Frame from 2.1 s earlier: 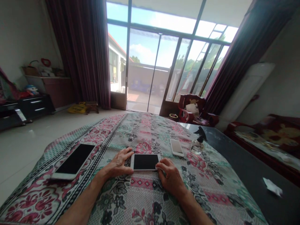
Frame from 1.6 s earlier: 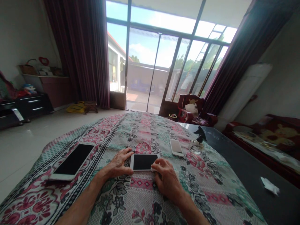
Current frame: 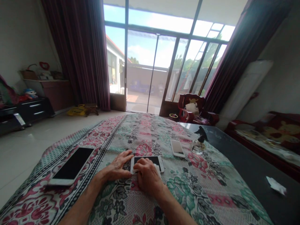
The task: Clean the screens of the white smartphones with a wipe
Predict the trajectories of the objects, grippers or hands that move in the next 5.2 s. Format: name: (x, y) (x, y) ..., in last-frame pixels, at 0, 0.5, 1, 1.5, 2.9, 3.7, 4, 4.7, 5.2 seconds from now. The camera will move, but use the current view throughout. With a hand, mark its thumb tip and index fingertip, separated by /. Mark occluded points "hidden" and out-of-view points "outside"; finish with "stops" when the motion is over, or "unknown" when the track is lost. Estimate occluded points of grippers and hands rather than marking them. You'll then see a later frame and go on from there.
small white wipe: (135, 170) (134, 164) (135, 169) (133, 171) hidden (133, 158) stops
right hand: (139, 172)/(134, 172) (136, 166)/(131, 165) (137, 168)/(131, 168) (135, 172)/(132, 173) (131, 160)/(129, 159) (134, 159)/(133, 162) (133, 163)/(132, 166) (132, 163)/(132, 165) (132, 167)/(132, 165)

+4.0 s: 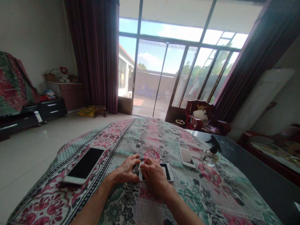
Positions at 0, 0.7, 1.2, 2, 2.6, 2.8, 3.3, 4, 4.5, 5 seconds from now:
small white wipe: (142, 165) (141, 164) (141, 164) (155, 173) (166, 180) (172, 179) (170, 174) (167, 163) (163, 167) (157, 166)
right hand: (141, 169)/(140, 171) (141, 169)/(140, 171) (141, 173)/(140, 170) (145, 181)/(146, 183) (171, 180)/(166, 179) (177, 180)/(172, 179) (175, 174)/(171, 174) (169, 163)/(168, 167) (165, 167)/(165, 171) (158, 167)/(158, 170)

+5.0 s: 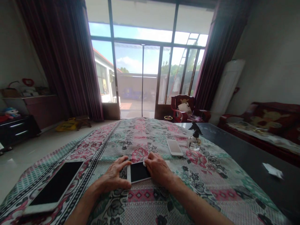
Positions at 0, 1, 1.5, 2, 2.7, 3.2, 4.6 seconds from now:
small white wipe: (145, 163) (143, 164) (139, 168) (135, 175) (137, 180) (138, 179) (134, 170)
right hand: (146, 163)/(147, 167) (147, 169)/(144, 168) (144, 176)/(140, 173) (143, 182)/(135, 182) (144, 184)/(136, 185) (145, 185)/(137, 185) (138, 172)/(133, 174)

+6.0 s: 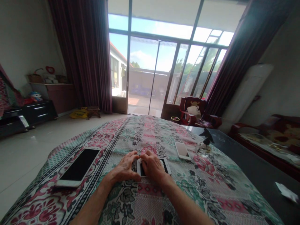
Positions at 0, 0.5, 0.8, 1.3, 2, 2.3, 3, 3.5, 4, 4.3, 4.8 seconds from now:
small white wipe: (141, 160) (143, 176) (141, 159) (143, 172) (144, 172) (144, 171) (144, 173) (144, 173) (154, 161) (155, 160) (154, 158)
right hand: (143, 160)/(140, 161) (147, 174)/(143, 178) (144, 159)/(141, 160) (147, 174)/(144, 178) (146, 174)/(147, 180) (147, 174)/(146, 179) (147, 175)/(146, 178) (146, 176)/(147, 180) (157, 162)/(153, 163) (158, 161)/(154, 162) (158, 160)/(154, 162)

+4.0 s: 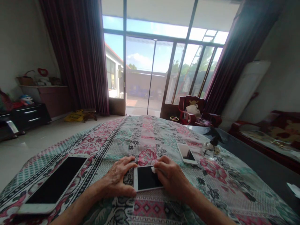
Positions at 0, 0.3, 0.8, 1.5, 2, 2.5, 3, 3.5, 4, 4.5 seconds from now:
small white wipe: (154, 169) (155, 167) (154, 165) (136, 171) (136, 171) (139, 182) (137, 168) (137, 168) (137, 178) (139, 188)
left hand: (134, 195)/(137, 167) (134, 195)/(137, 167) (135, 195)/(137, 167) (132, 195)/(136, 168) (131, 198)/(136, 169) (130, 199)/(136, 169) (130, 200)/(136, 169) (132, 196)/(136, 169) (129, 199)/(136, 170) (130, 199)/(136, 170)
right hand: (157, 170)/(153, 171) (158, 168)/(154, 170) (159, 167)/(154, 169) (144, 184)/(134, 183) (143, 179)/(134, 178) (150, 191)/(137, 194) (144, 175)/(135, 172) (143, 177)/(134, 173) (147, 188)/(135, 189) (150, 195)/(137, 197)

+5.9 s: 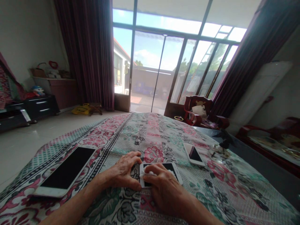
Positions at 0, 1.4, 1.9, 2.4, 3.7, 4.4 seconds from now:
small white wipe: (147, 176) (160, 164) (155, 161) (150, 167) (151, 172) (158, 182)
left hand: (137, 191)/(142, 165) (143, 182)/(145, 160) (143, 178)/(145, 159) (141, 181)/(145, 159) stops
right hand: (154, 186)/(142, 184) (166, 168)/(158, 168) (160, 171)/(152, 168) (152, 180)/(150, 186) (160, 178)/(152, 185) (165, 180)/(157, 187)

